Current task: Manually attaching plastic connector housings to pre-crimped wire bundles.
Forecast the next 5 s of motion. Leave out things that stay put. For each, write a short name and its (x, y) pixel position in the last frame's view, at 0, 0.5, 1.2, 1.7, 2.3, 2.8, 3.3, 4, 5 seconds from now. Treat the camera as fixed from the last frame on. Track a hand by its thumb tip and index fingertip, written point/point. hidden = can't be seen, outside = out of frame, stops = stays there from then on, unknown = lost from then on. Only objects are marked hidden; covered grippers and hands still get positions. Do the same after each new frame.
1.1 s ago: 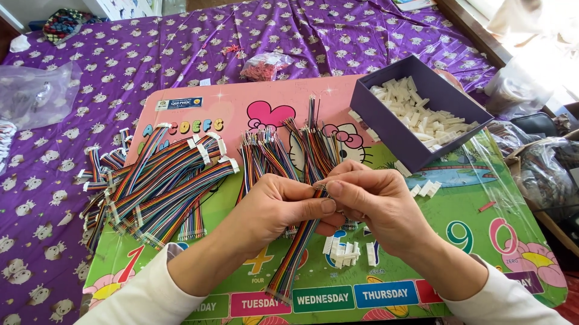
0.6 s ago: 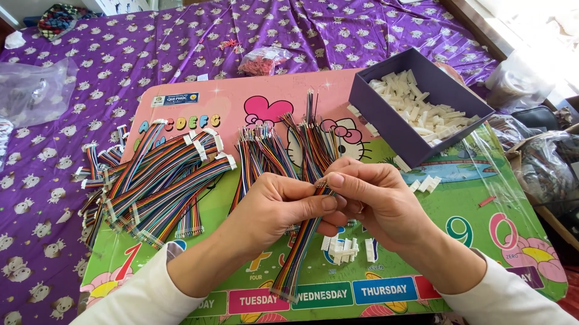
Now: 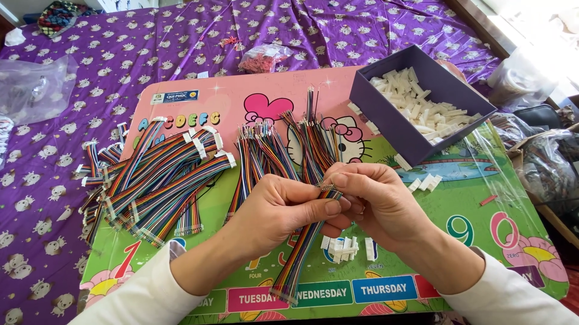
rainbow ribbon wire bundle: (301, 245) (299, 247) (271, 220) (264, 230) (256, 228) (256, 228) (254, 231) (255, 232) (282, 204)
white plastic connector housing: hidden hidden (333, 178) (322, 204) (318, 203) (319, 203) (316, 204) (316, 203) (313, 200)
left hand: (339, 209)/(349, 210) (333, 205)/(343, 206) (317, 197)/(321, 205) (313, 218)/(320, 226) (304, 219)/(306, 231) (304, 219)/(304, 231) (303, 220)/(299, 233) (304, 218)/(304, 228) (304, 212)/(294, 233)
right hand: (335, 178)/(330, 190) (331, 184)/(322, 183) (337, 186)/(316, 153) (323, 204)/(310, 196) (325, 212)/(307, 195) (325, 211)/(309, 196) (322, 211)/(311, 198) (319, 210)/(312, 197) (313, 208)/(311, 198)

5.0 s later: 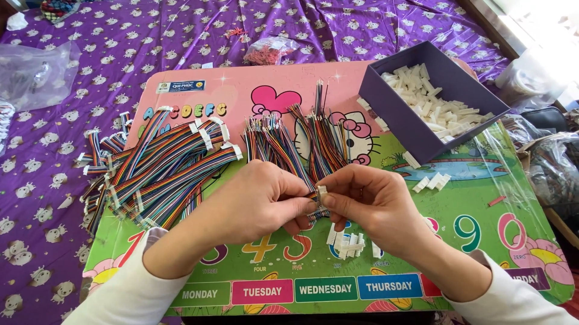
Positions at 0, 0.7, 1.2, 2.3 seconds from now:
rainbow ribbon wire bundle: (291, 198) (294, 190) (295, 194) (304, 188)
white plastic connector housing: (322, 194) (327, 183) stops
left hand: (313, 206)/(303, 227) (314, 200)/(293, 220) (312, 203)/(301, 225) (314, 195)/(299, 200)
right hand: (322, 202)/(320, 193) (329, 189)/(325, 175) (324, 199)/(321, 186) (328, 192)/(323, 178)

